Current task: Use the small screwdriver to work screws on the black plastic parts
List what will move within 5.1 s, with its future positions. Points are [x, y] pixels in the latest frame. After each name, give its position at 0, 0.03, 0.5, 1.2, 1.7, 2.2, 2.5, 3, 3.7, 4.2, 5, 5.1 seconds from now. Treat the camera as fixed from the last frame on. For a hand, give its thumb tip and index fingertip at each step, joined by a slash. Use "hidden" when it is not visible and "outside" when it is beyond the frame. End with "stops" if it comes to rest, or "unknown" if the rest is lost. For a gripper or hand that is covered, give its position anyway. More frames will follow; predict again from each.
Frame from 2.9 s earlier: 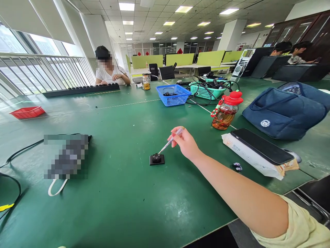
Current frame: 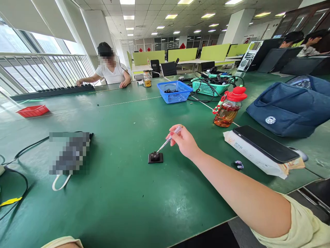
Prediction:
small clear-handled screwdriver: [169, 139] [169, 139] [169, 140] [167, 143] [168, 141] [165, 148] [165, 145] stops
right hand: [169, 130]/[170, 132] [169, 130]/[170, 132] [168, 132]/[170, 133] [163, 139]/[167, 138] [166, 131]/[170, 134] [158, 148]/[160, 150] [161, 142]/[163, 143] [162, 140]/[162, 139] [163, 137]/[167, 135] [164, 139]/[169, 121] [163, 142]/[165, 124] [163, 141]/[166, 123]

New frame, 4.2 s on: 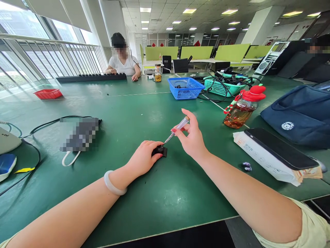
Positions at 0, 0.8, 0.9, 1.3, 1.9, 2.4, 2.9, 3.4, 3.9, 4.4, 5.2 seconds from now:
right hand: [173, 128]/[180, 112] [171, 130]/[175, 113] [172, 130]/[177, 112] [172, 130]/[175, 113] [177, 125]/[177, 112] [174, 129]/[175, 112] [171, 132]/[170, 115] [172, 128]/[172, 113] [172, 128]/[172, 113] [173, 126]/[173, 112] [174, 126]/[174, 111]

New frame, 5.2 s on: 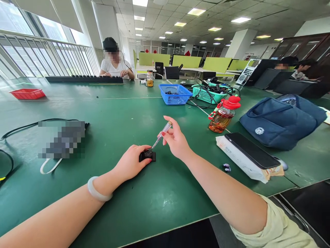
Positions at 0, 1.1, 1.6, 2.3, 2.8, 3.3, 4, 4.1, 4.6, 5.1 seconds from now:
small clear-handled screwdriver: [161, 136] [163, 136] [162, 139] [164, 137] [165, 138] [164, 142] [159, 161] [158, 173] [159, 143] [157, 146]
left hand: [150, 158]/[152, 149] [151, 159]/[152, 151] [151, 159]/[149, 153] [150, 158]/[148, 152] stops
right hand: [161, 132]/[162, 118] [163, 129]/[166, 120] [164, 132]/[167, 126] [163, 131]/[167, 123] [165, 129]/[172, 129] [161, 135]/[170, 132] [150, 161]/[160, 161] [146, 173]/[158, 172] [157, 140]/[160, 144] [151, 144]/[156, 148]

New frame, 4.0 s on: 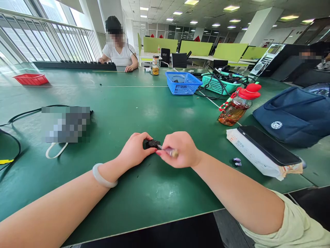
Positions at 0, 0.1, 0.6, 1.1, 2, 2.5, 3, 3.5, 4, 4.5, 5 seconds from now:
small clear-handled screwdriver: [167, 150] [165, 163] [167, 131] [165, 134] [147, 167] [168, 133] [163, 141] [154, 162] [169, 136] [163, 153] [167, 147]
left hand: [155, 148]/[151, 143] [154, 148]/[151, 143] [155, 149]/[151, 143] [156, 149]/[151, 143] [147, 149]/[151, 144] [156, 149]/[151, 143] [155, 148]/[151, 145] [150, 150]/[152, 145] [156, 149]/[152, 143] [153, 148]/[152, 144] [153, 148]/[152, 143]
right hand: [156, 150]/[167, 151] [152, 163]/[165, 162] [165, 127]/[167, 132] [158, 132]/[163, 136] [140, 170]/[148, 167] [166, 128]/[165, 136] [157, 140]/[161, 145] [145, 160]/[151, 162] [166, 132]/[167, 141] [157, 153]/[159, 158] [161, 150]/[161, 156]

